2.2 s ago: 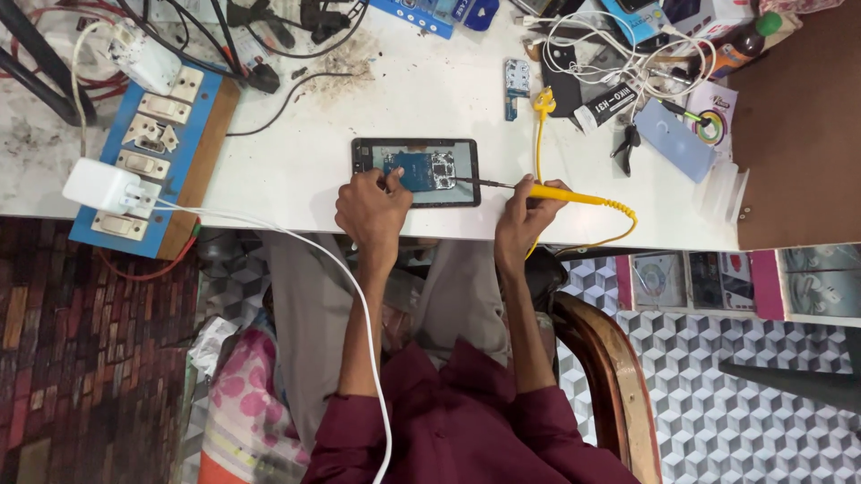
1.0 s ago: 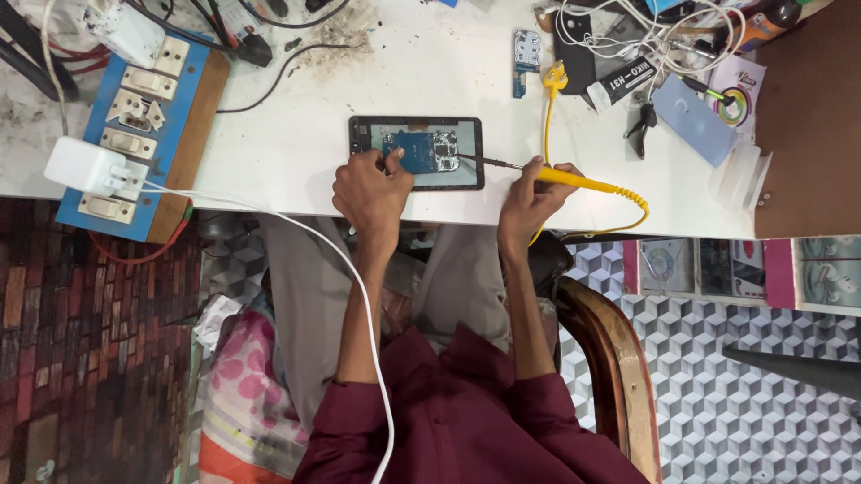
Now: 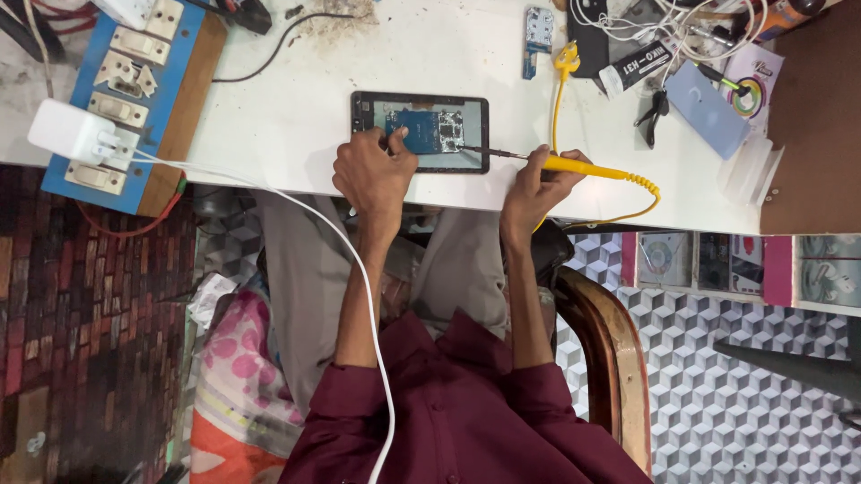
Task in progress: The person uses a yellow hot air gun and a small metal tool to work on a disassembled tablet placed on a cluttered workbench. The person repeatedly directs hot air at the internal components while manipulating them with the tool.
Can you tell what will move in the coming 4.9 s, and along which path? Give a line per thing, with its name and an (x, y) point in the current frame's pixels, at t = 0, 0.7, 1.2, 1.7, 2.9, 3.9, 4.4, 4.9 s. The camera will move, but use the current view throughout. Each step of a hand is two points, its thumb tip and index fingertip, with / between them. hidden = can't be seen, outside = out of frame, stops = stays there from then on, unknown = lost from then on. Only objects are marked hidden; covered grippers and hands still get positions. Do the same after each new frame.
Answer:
yellow soldering iron: (561, 164) (564, 167) (561, 163) (557, 161) (554, 158) (555, 159) (548, 154) (545, 155)
right hand: (544, 148)/(559, 154) (549, 148)/(564, 155) (546, 143)/(559, 155) (535, 142)/(552, 149) (533, 141)/(548, 146) (533, 142)/(548, 149) (524, 133)/(545, 144) (514, 137)/(531, 145)

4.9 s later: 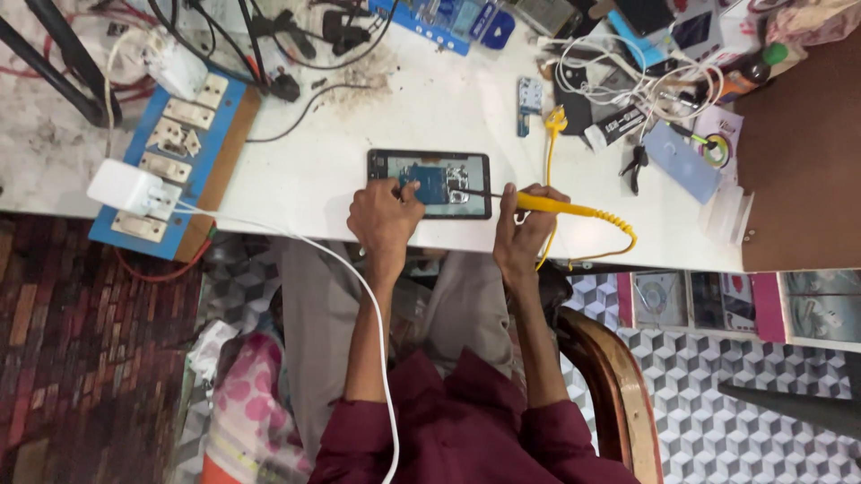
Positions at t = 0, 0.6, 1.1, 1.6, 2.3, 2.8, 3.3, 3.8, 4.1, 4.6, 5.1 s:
yellow soldering iron: (537, 203) (550, 199) (561, 198) (560, 178) stops
right hand: (509, 188)/(524, 194) (524, 185)/(534, 192) (540, 182)/(542, 189) (552, 162)/(552, 170) (535, 161)/(537, 165) (543, 164)/(547, 168) stops

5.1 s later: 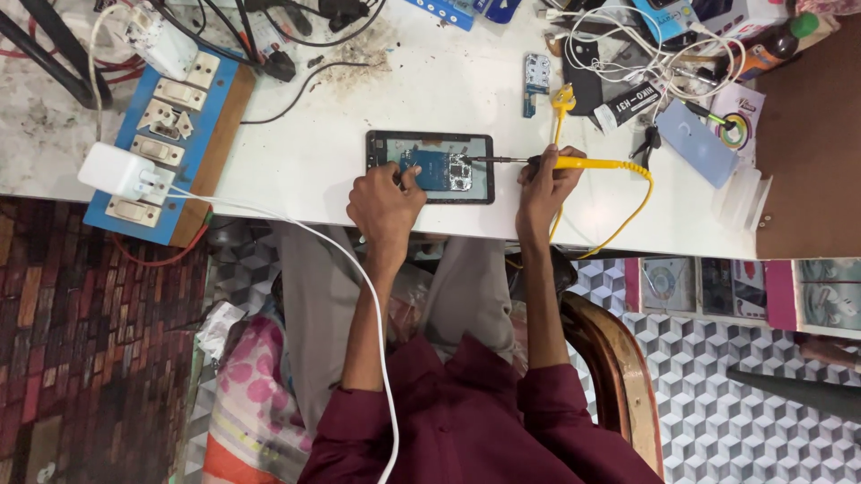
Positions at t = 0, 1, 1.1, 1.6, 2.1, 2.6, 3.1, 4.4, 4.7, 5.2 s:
right hand: (554, 146)/(555, 155) (552, 148)/(548, 149) (543, 148)/(546, 151) (553, 149)/(556, 158) (536, 150)/(546, 157) (530, 148)/(542, 152) (540, 149)/(549, 156) stops

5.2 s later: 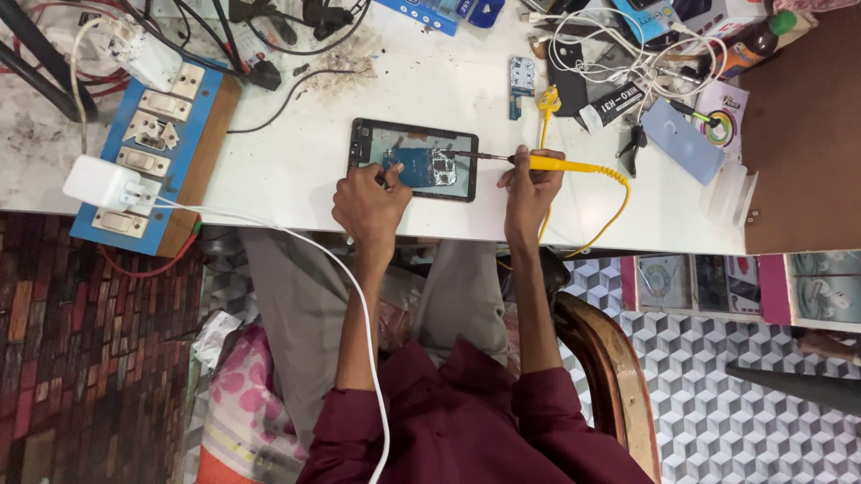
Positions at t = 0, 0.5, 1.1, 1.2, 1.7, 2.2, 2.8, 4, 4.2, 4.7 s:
yellow soldering iron: (545, 163) (541, 162) (536, 165) (535, 169) (536, 174) (531, 176) (533, 180) stops
right hand: (523, 148)/(531, 153) (520, 149)/(528, 154) (512, 152)/(524, 158) (510, 156)/(524, 161) (511, 159)/(525, 166) stops

